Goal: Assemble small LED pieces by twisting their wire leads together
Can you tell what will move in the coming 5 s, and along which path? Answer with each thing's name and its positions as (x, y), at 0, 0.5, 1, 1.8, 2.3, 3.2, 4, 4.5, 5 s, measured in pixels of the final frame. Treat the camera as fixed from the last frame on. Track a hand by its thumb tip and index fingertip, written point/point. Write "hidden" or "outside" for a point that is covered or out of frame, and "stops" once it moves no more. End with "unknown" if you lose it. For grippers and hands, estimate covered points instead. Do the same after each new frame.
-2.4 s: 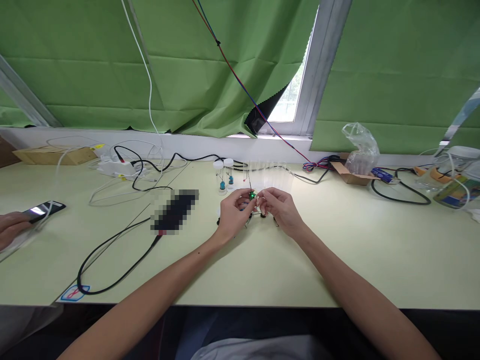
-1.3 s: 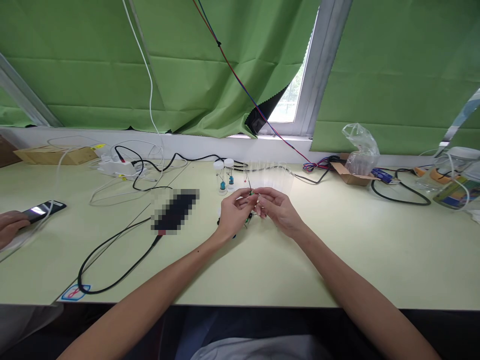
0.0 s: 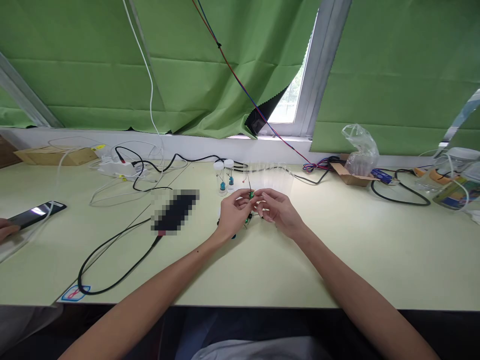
right hand: (264, 195)/(256, 196) (259, 200)/(254, 195) (258, 201)/(258, 198) (256, 201)/(258, 201) (256, 201)/(260, 203) (256, 201)/(262, 206) (260, 197)/(260, 201) stops

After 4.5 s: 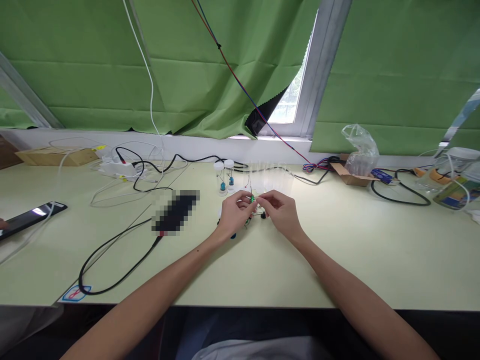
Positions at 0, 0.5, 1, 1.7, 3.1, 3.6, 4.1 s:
small black component: (263, 216) (263, 216) (263, 216) hidden (264, 213) (263, 207) (260, 203)
left hand: (259, 202)/(255, 198) (260, 201)/(254, 198) (250, 197)/(246, 197) (252, 197)/(250, 195) (255, 195)/(256, 198) stops
right hand: (259, 198)/(258, 201) (259, 198)/(258, 202) (261, 197)/(262, 205) (260, 214)/(255, 211) (264, 216)/(264, 215) (264, 208)/(262, 207) (260, 206)/(259, 206)

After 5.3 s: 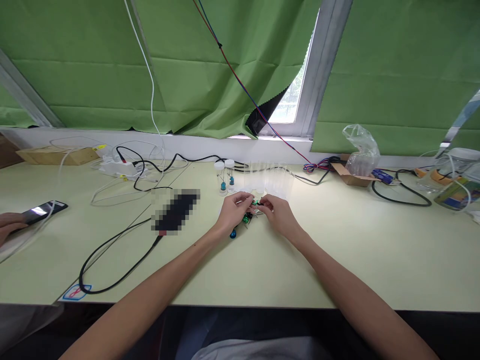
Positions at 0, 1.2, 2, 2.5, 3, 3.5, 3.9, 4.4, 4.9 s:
right hand: (259, 206)/(259, 207) (261, 203)/(262, 209) (259, 198)/(262, 202) (261, 197)/(264, 199) (260, 200)/(265, 198) (260, 200)/(264, 199) stops

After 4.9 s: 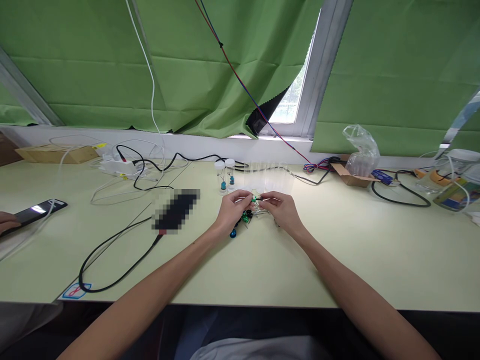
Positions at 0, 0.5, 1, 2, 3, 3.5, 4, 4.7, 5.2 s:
right hand: (260, 203)/(260, 198) (260, 198)/(263, 199) (262, 196)/(261, 200) (262, 195)/(262, 198) (264, 193)/(264, 211) (260, 199)/(261, 193) (261, 198)/(262, 196) (261, 199)/(262, 192) (262, 195)/(263, 196)

